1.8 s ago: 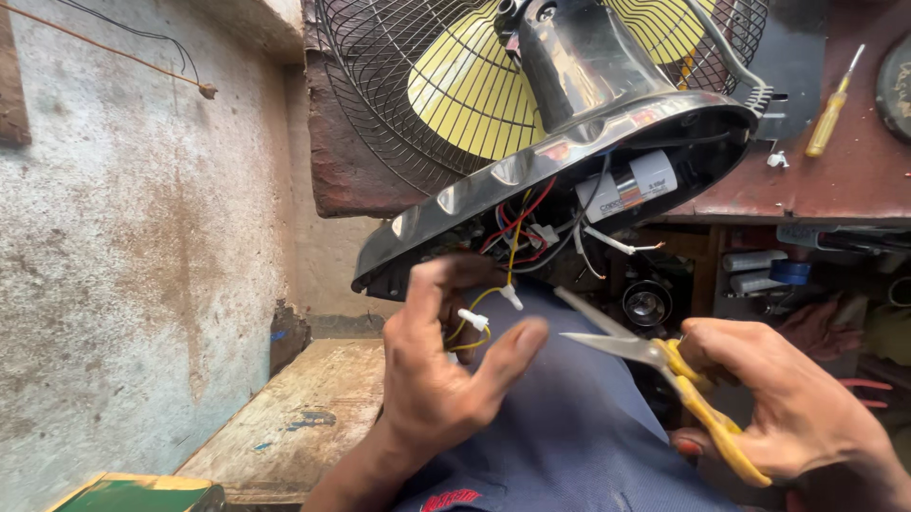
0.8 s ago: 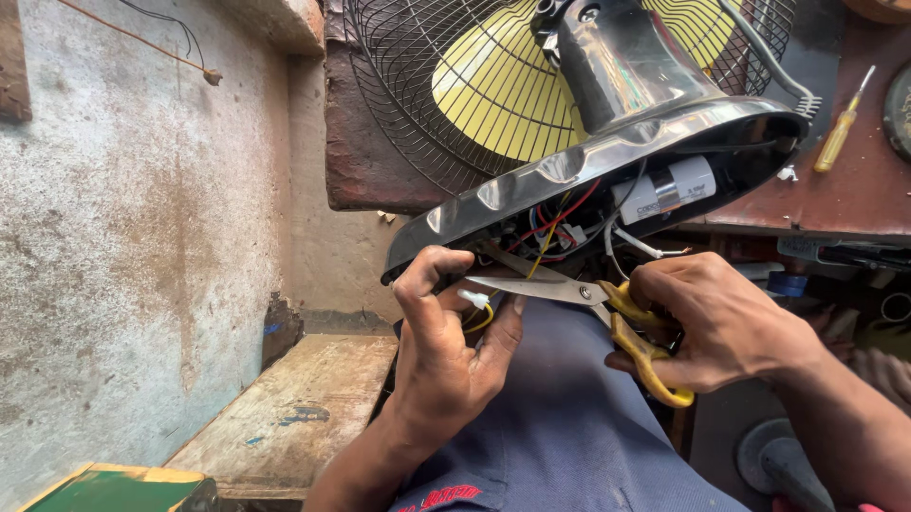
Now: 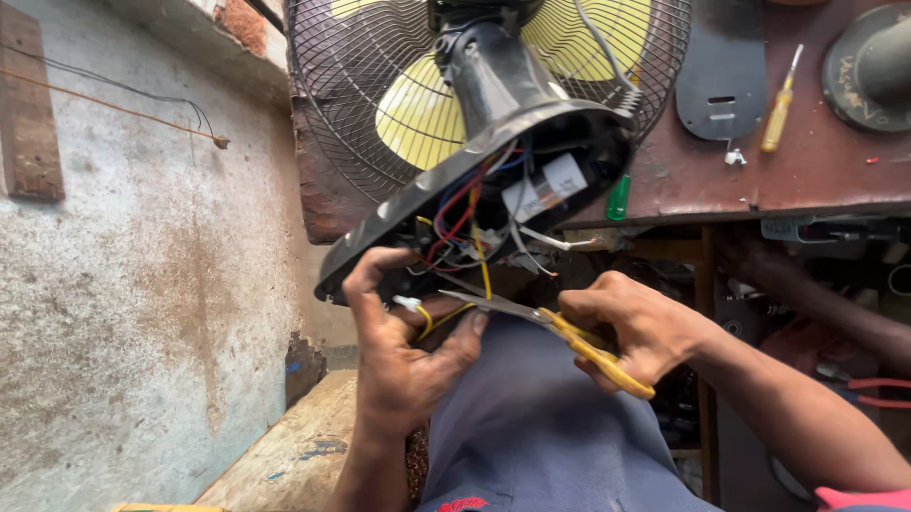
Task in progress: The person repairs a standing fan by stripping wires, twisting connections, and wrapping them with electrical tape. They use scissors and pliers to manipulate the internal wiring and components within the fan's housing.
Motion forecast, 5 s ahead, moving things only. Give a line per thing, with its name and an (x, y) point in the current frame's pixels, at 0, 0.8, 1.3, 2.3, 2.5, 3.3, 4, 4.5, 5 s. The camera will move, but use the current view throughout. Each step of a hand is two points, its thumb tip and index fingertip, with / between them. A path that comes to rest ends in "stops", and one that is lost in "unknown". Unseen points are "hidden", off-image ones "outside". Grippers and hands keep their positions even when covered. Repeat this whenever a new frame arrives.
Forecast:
yellow-handled scissors: (552, 321) (787, 373) (757, 340) (634, 334) (627, 335) (554, 328) (540, 314) (542, 307) (546, 299)
white capacitor with yellow leads: (419, 313) (683, 166) (679, 131) stops
grey fan wire: (520, 199) (520, 199) (520, 199) (520, 199) (531, 212) stops
yellow fan wire: (478, 245) (503, 236) (503, 236) hidden hidden hidden hidden hidden hidden
left hand: (470, 317)/(399, 257) (729, 233)/(728, 222) (552, 324)/(546, 329) (469, 274)/(509, 248) (466, 303)/(476, 278) (495, 253)/(542, 225) (501, 283)/(541, 254) (496, 286)/(536, 250) (502, 271)/(534, 240)
right hand: (584, 368)/(598, 340) (753, 428)/(740, 397) (737, 412)/(718, 363) (614, 414)/(607, 360) (595, 418)/(594, 362) (481, 380)/(539, 331) (456, 359)/(537, 305) (506, 329)/(554, 325) (510, 314)/(556, 314)

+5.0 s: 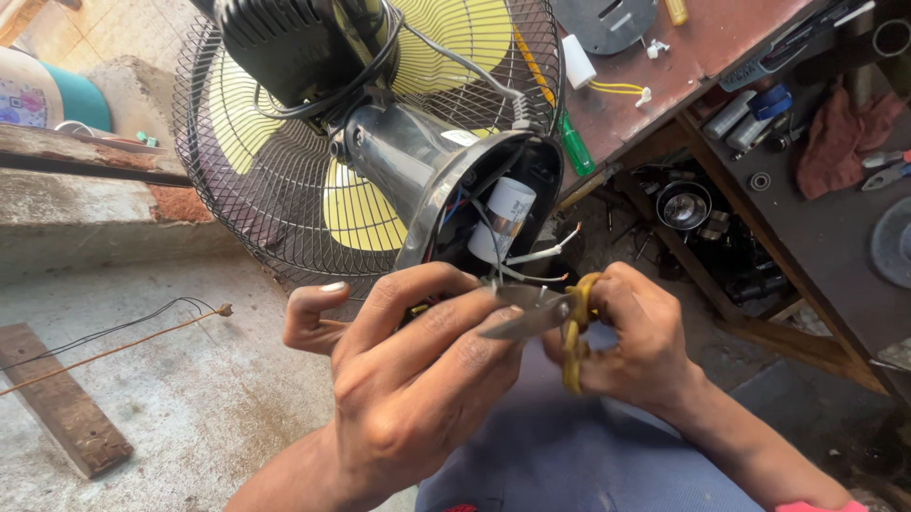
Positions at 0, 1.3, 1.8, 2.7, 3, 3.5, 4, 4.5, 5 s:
yellow-handled scissors: (567, 310) (640, 37) (632, 88) stops
grey fan wire: (497, 256) (467, 254) (482, 263) (516, 254) (510, 260) (504, 269) stops
white sleeved wire: (537, 256) (537, 256) (537, 256) (510, 267) (503, 271) (496, 280) stops
left hand: (511, 335)/(517, 304) (480, 348)/(480, 307) (506, 345)/(508, 317) (554, 305)/(572, 248) (557, 319)/(583, 257) (564, 329)/(579, 279) (544, 348)/(537, 328) (535, 343)/(528, 334) (554, 330)/(504, 357)
right hand: (548, 328)/(586, 303) (628, 87)/(668, 59) (622, 163)/(610, 134) (585, 266)/(591, 263) (575, 262)/(586, 259) (571, 292)/(580, 267) (583, 286)/(587, 303) (573, 293)/(574, 293) (569, 323)/(584, 290)

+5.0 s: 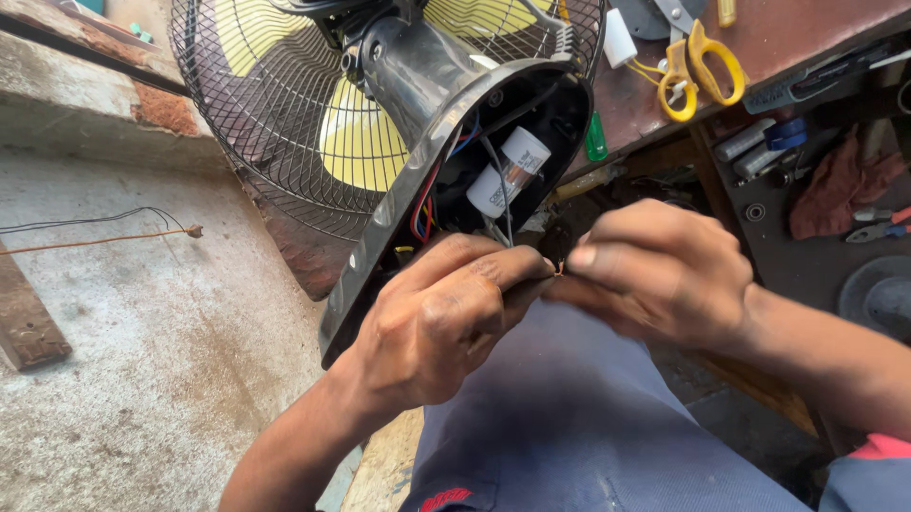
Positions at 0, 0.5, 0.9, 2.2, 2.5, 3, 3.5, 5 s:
grey fan wire: (507, 213) (497, 215) (499, 220) (502, 215) (504, 217) (544, 207) stops
white sleeved wire: (498, 232) (500, 240) (503, 242) (498, 239) (501, 242) (528, 244) stops
yellow fan wire: hidden hidden hidden hidden hidden (449, 241) (462, 242) (517, 252)
left hand: (544, 291)/(489, 305) (535, 293)/(488, 321) (534, 288)/(482, 327) (533, 286)/(487, 309) (521, 278)/(496, 279) (421, 321)/(394, 340) (438, 309)/(421, 309) (480, 235)/(498, 239)
right hand: (560, 289)/(582, 258) (575, 281)/(565, 271) (561, 290)/(571, 258) (580, 272)/(583, 280) (555, 268)/(575, 255) (587, 243)/(600, 220) (478, 257)/(479, 199) (694, 70)/(707, 59)

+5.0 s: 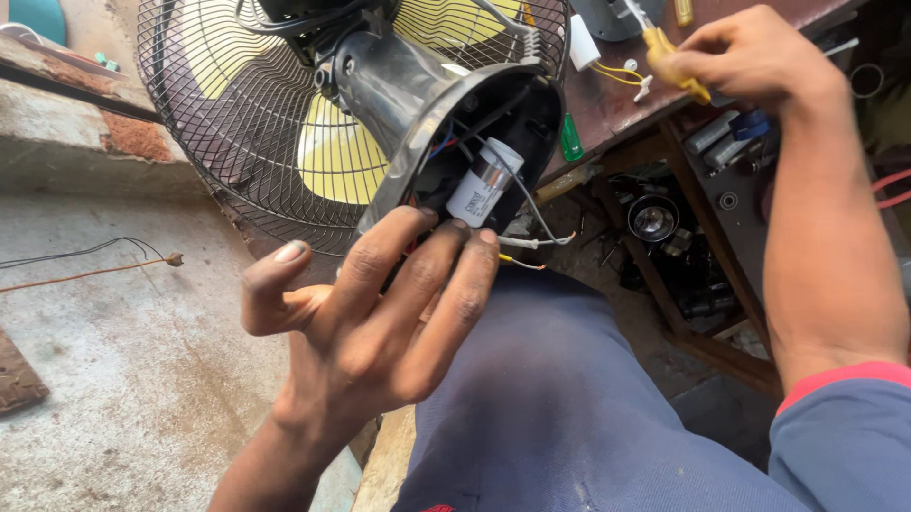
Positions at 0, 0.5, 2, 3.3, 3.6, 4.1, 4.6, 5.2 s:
yellow-handled scissors: (659, 46) (671, 239) (521, 280) (650, 74) stops
thin white wire: (519, 267) (519, 267) (519, 267) (519, 267) (510, 280) (451, 312) (410, 296) (401, 294)
yellow fan wire: (507, 259) (481, 244) (462, 259) hidden hidden hidden hidden (407, 293)
left hand: (468, 242)/(486, 245) (463, 245)/(471, 238) (446, 291)/(460, 266) (440, 283)/(453, 270) (428, 276)/(442, 260) (404, 278)/(430, 258) (372, 264)/(393, 273) (368, 266)/(390, 273)
right hand: (668, 66)/(680, 55) (629, 342)/(626, 243) (488, 302)/(535, 287) (617, 230)/(598, 202) (535, 297)/(534, 271) (492, 314)/(498, 304) (454, 280)/(456, 261) (461, 280)/(460, 264)

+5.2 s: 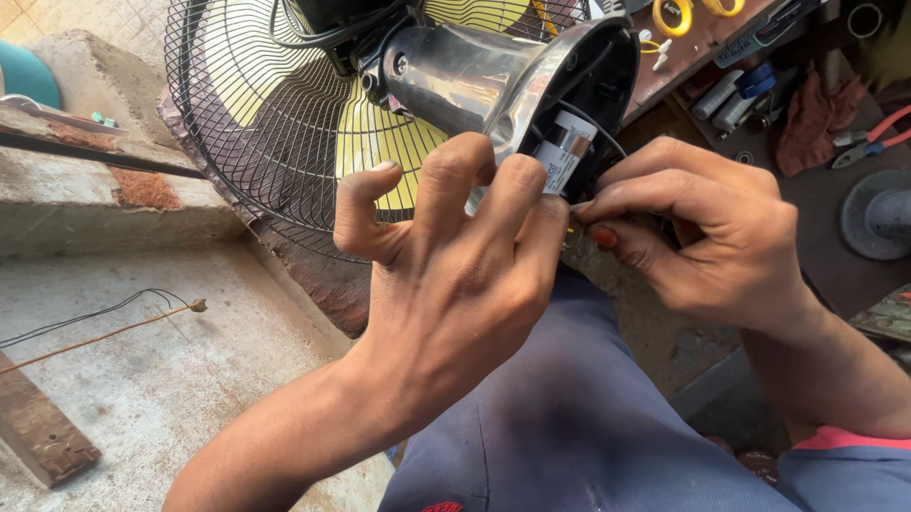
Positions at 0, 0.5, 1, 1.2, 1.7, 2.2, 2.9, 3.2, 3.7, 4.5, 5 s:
thin white wire: (574, 228) (572, 235) (578, 236) (573, 236) (581, 235) (594, 238) (599, 237) (607, 240) (606, 241) (614, 238) (585, 246)
left hand: (496, 226)/(520, 229) (551, 243)/(559, 233) (542, 247)/(552, 232) (551, 259)/(546, 243) (550, 267)/(553, 254) (537, 256)/(564, 236) (566, 236)/(567, 218) (514, 223)/(502, 226) (513, 219)/(488, 239) (512, 234)/(483, 256) (520, 254)/(532, 230)
right hand: (589, 225)/(595, 203) (594, 229)/(596, 209) (576, 227)/(595, 203) (624, 194)/(631, 181) (591, 238)/(598, 213) (614, 250)/(623, 215) (595, 224)/(607, 208) (618, 238)/(638, 211) (629, 246)/(638, 225) (637, 247)/(637, 221) (588, 247)/(591, 218)

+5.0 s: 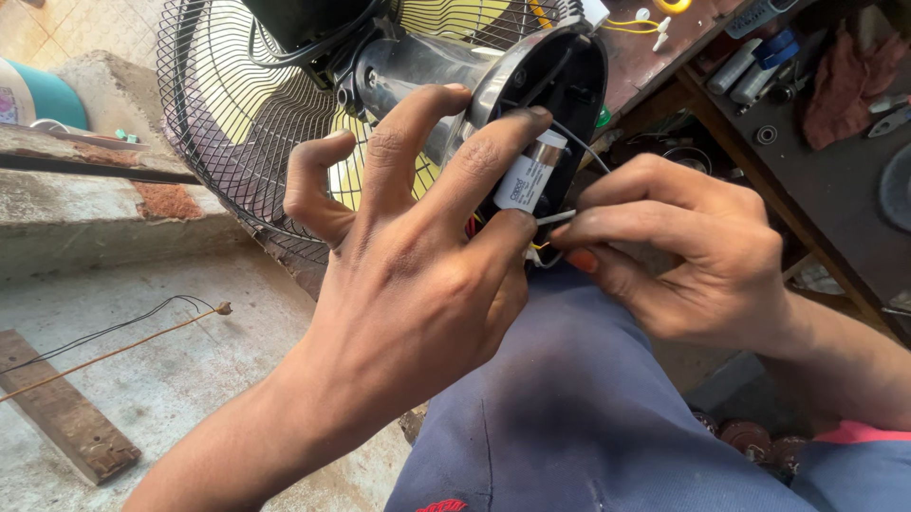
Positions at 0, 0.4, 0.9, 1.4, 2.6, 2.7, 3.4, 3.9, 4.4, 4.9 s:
left hand: (496, 264)/(508, 239) (500, 245)/(504, 230) (519, 236)/(518, 219) (518, 252)/(520, 244) (505, 253)/(507, 232) (509, 255)/(503, 245) (520, 262)/(512, 257) (513, 257)/(516, 254) (515, 259)/(519, 254) (516, 235)/(512, 241)
right hand: (571, 252)/(571, 224) (559, 246)/(556, 217) (566, 239)/(552, 221) (571, 247)/(577, 214) (573, 236)/(566, 248) (577, 237)/(564, 251) (570, 258)/(575, 229) (575, 256)/(575, 258) (576, 241)/(577, 235) (563, 238)/(575, 217)

